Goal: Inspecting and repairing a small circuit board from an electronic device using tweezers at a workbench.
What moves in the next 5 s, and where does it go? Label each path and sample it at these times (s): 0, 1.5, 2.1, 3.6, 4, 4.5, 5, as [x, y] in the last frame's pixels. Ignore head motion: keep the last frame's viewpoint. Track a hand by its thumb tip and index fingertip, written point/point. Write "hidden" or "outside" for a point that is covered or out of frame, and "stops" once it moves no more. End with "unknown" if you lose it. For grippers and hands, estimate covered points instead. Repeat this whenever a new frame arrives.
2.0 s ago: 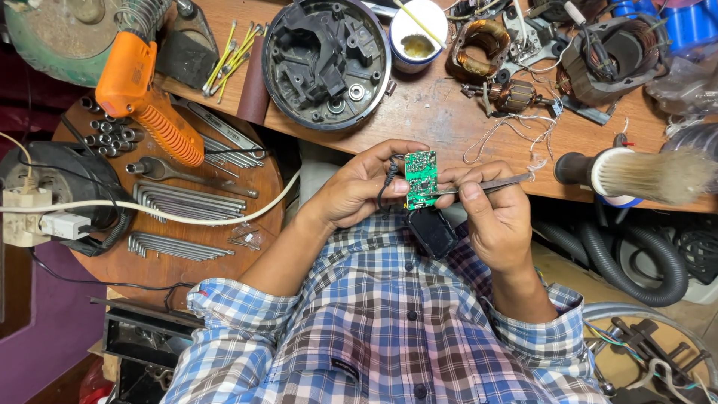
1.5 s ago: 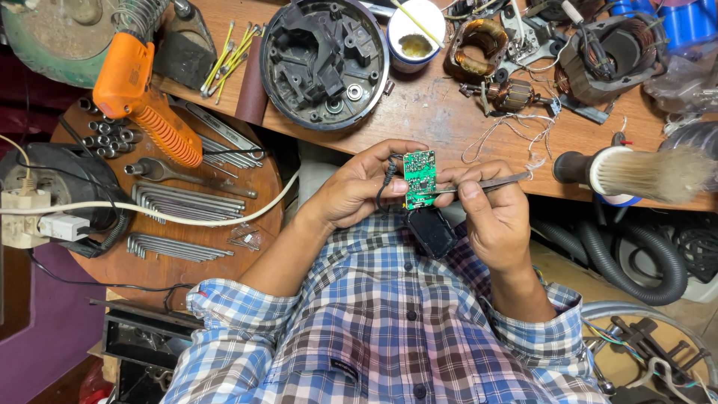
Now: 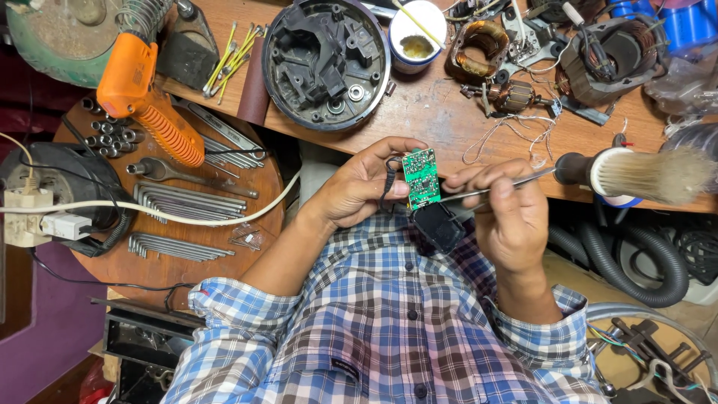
small circuit board with attached black plug: [421, 180] [424, 166] [424, 164] [418, 163] [411, 160] [412, 166] [410, 167]
metal tweezers: [498, 187] [509, 176] [490, 180] [484, 182] [518, 192] [502, 180] [489, 177]
left hand: [409, 192]/[422, 144] [415, 164]/[413, 160] [415, 160]/[424, 141] [432, 189]/[423, 140] [421, 181]/[412, 141] [424, 185]/[415, 145] [425, 186]/[413, 147]
right hand: [504, 183]/[485, 187] [473, 168]/[482, 142] [447, 185]/[453, 164] [443, 183]/[446, 169] [533, 177]/[489, 181] [497, 179]/[498, 167] [478, 172]/[485, 163]

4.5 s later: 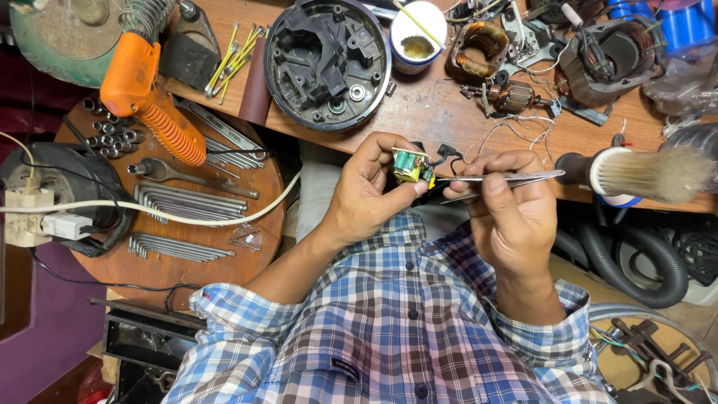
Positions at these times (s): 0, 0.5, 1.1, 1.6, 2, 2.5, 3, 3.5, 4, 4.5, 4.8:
metal tweezers: [501, 181] [489, 177] [487, 176] [486, 176] [487, 176] [488, 176] [487, 180] [490, 177] [490, 180] [507, 175] [508, 175]
left hand: [424, 186]/[414, 146] [425, 187]/[413, 149] [424, 186]/[410, 152] [427, 188]/[408, 157] [425, 186]/[405, 159] [433, 187]/[411, 159] [429, 184]/[406, 156] [430, 185]/[409, 157] [430, 186]/[408, 158] [429, 178]/[418, 138] [418, 167]/[421, 145]
right hand: [496, 180]/[497, 168] [477, 173]/[484, 164] [475, 170]/[480, 165] [475, 167]/[480, 164] [476, 167]/[481, 165] [478, 168]/[482, 167] [479, 172]/[484, 169] [485, 172]/[488, 168] [483, 174]/[485, 170] [508, 171]/[507, 164] [512, 169]/[509, 161]

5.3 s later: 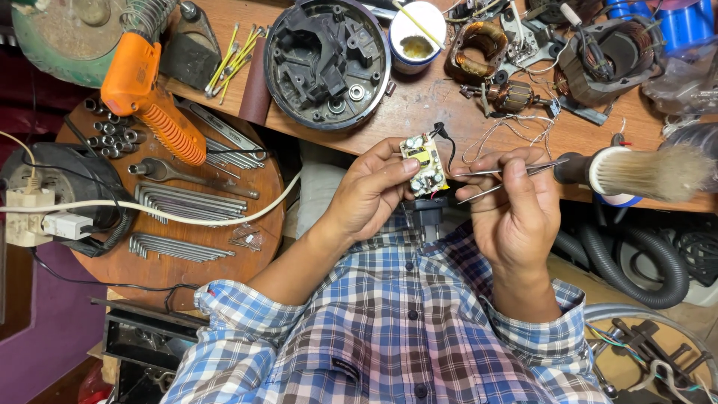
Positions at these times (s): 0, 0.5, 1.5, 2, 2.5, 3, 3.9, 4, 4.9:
small circuit board with attached black plug: [424, 165] [431, 166] [431, 171] [430, 172] [429, 174] [423, 178] [422, 182] [422, 182] [430, 187]
metal tweezers: [510, 174] [522, 179] [496, 180] [491, 179] [491, 178] [485, 179] [466, 186] [466, 186] [501, 183]
left hand: [414, 164]/[420, 147] [433, 187]/[430, 149] [437, 188]/[438, 154] [437, 189]/[433, 155] [439, 191]/[431, 155] [438, 186]/[431, 159] [434, 190]/[426, 169] [434, 190]/[426, 169] [433, 181]/[445, 158]
right hand: [520, 167]/[511, 160] [535, 165]/[504, 161] [449, 178]/[458, 164] [441, 176]/[453, 164] [446, 175]/[454, 163] [439, 173]/[444, 148] [441, 167]/[431, 154] [441, 167]/[431, 154] [451, 179]/[450, 160]

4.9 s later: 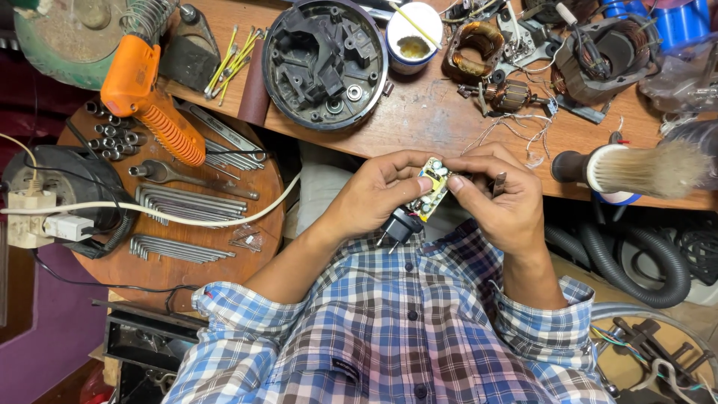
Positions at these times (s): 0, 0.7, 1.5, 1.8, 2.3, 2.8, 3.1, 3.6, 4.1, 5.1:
small circuit board with attached black plug: [427, 189] [421, 183] [420, 175] [419, 175] [422, 175] [426, 168] [426, 169] [425, 171] [425, 175] [426, 182]
metal tweezers: [498, 184] [556, 185] [518, 175] [514, 175] [508, 181] [509, 192] [510, 192] [510, 192] [523, 183] [501, 164]
left hand: [431, 182]/[443, 159] [411, 173]/[435, 160] [409, 166]/[427, 155] [410, 164]/[427, 156] [412, 166]/[431, 146] [422, 182]/[428, 142] [427, 187]/[430, 149] [427, 187]/[432, 152] [413, 167]/[434, 143] [415, 171]/[429, 158]
right hand: [448, 180]/[448, 161] [570, 167]/[514, 172] [502, 163]/[492, 160] [493, 165]/[487, 160] [483, 169]/[486, 164] [479, 184]/[482, 179] [483, 185]/[485, 180] [484, 185]/[485, 181] [491, 176]/[494, 169] [459, 174]/[453, 147]

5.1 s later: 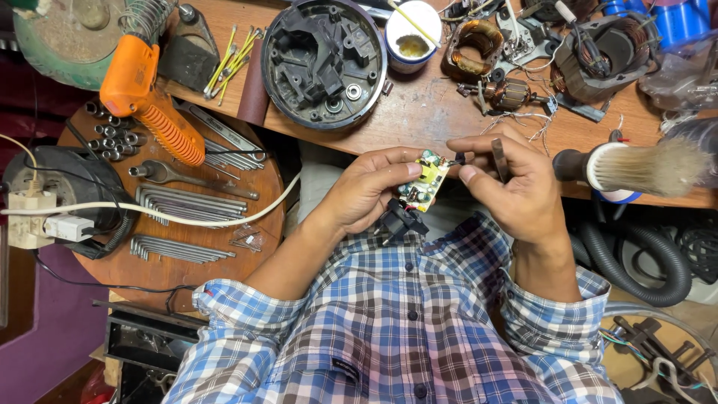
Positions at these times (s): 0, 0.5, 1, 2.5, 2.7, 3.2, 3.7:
metal tweezers: [499, 162] [488, 165] [489, 161] [486, 153] [490, 148] [490, 145] [487, 152]
right hand: [457, 172]/[451, 144] [441, 180]/[441, 161] [440, 178]/[442, 157] [440, 169]/[442, 148] [445, 164]/[447, 143] [443, 161]/[444, 142] [439, 167]/[443, 148]

